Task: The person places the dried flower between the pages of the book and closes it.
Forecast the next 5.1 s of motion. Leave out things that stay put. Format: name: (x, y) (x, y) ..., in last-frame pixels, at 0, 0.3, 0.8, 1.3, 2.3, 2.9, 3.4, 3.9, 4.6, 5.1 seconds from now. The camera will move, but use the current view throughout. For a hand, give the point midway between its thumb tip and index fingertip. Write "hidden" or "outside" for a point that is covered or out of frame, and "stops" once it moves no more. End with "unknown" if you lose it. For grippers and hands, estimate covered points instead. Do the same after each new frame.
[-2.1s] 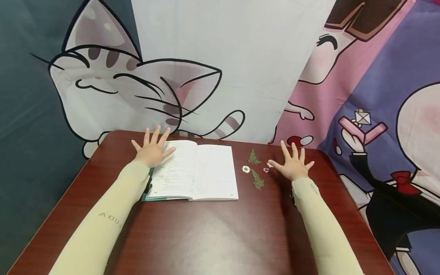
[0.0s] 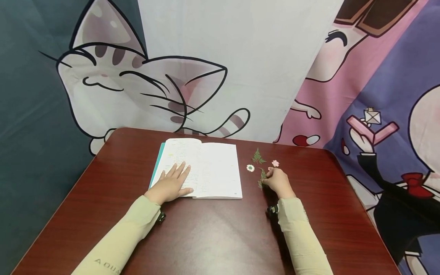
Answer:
green dried fern leaf: (262, 180) (262, 180) (264, 180) (265, 180) (263, 179) (262, 178) (259, 175) (246, 168) (229, 162) (219, 157)
right hand: (265, 181) (264, 183) (267, 183) (269, 182) (267, 179) (265, 175) (262, 173) (249, 167) (231, 160) (220, 155)

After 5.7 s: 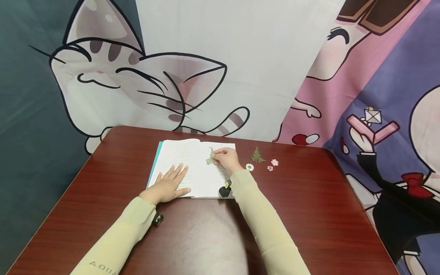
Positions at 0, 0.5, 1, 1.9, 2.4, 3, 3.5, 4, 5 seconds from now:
right hand: (212, 155) (214, 158) (218, 158) (236, 166) (235, 173) (236, 171) (238, 170) (237, 168) (235, 167)

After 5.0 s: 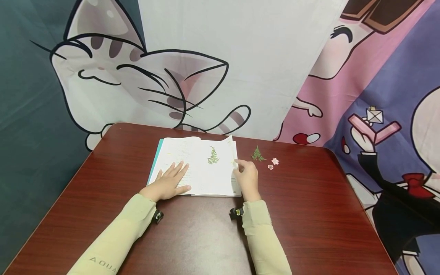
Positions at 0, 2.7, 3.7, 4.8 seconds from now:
right hand: (236, 165) (197, 160) (196, 160) (220, 159)

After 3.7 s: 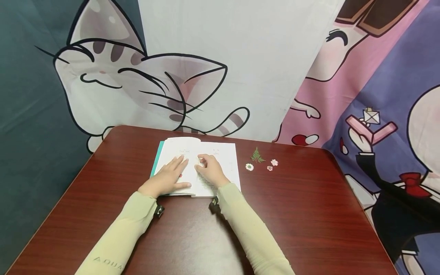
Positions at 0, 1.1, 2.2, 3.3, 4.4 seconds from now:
right hand: (195, 161) (219, 160) (251, 167) (251, 170) (244, 166)

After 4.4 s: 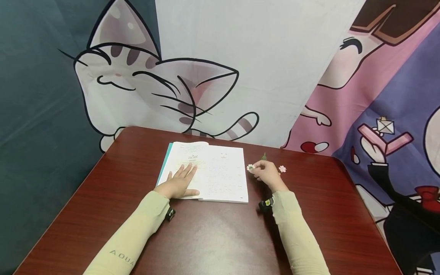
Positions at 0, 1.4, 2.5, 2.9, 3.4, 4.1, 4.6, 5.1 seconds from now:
white dried daisy: (251, 168) (224, 163) stops
right hand: (252, 170) (225, 165) (225, 166) (227, 164) (236, 164) (244, 168) (244, 167) (245, 163)

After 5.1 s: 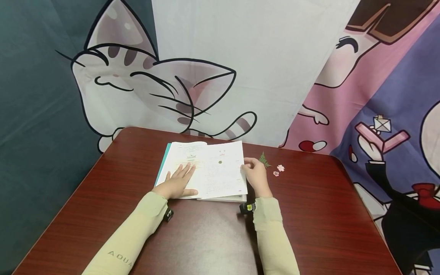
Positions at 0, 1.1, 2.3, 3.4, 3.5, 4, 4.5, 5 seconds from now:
white dried daisy: (220, 162) (207, 162) hidden hidden hidden hidden hidden hidden
right hand: (243, 162) (212, 161) (202, 167) (202, 167) (202, 167) (203, 168) (223, 167) (258, 159)

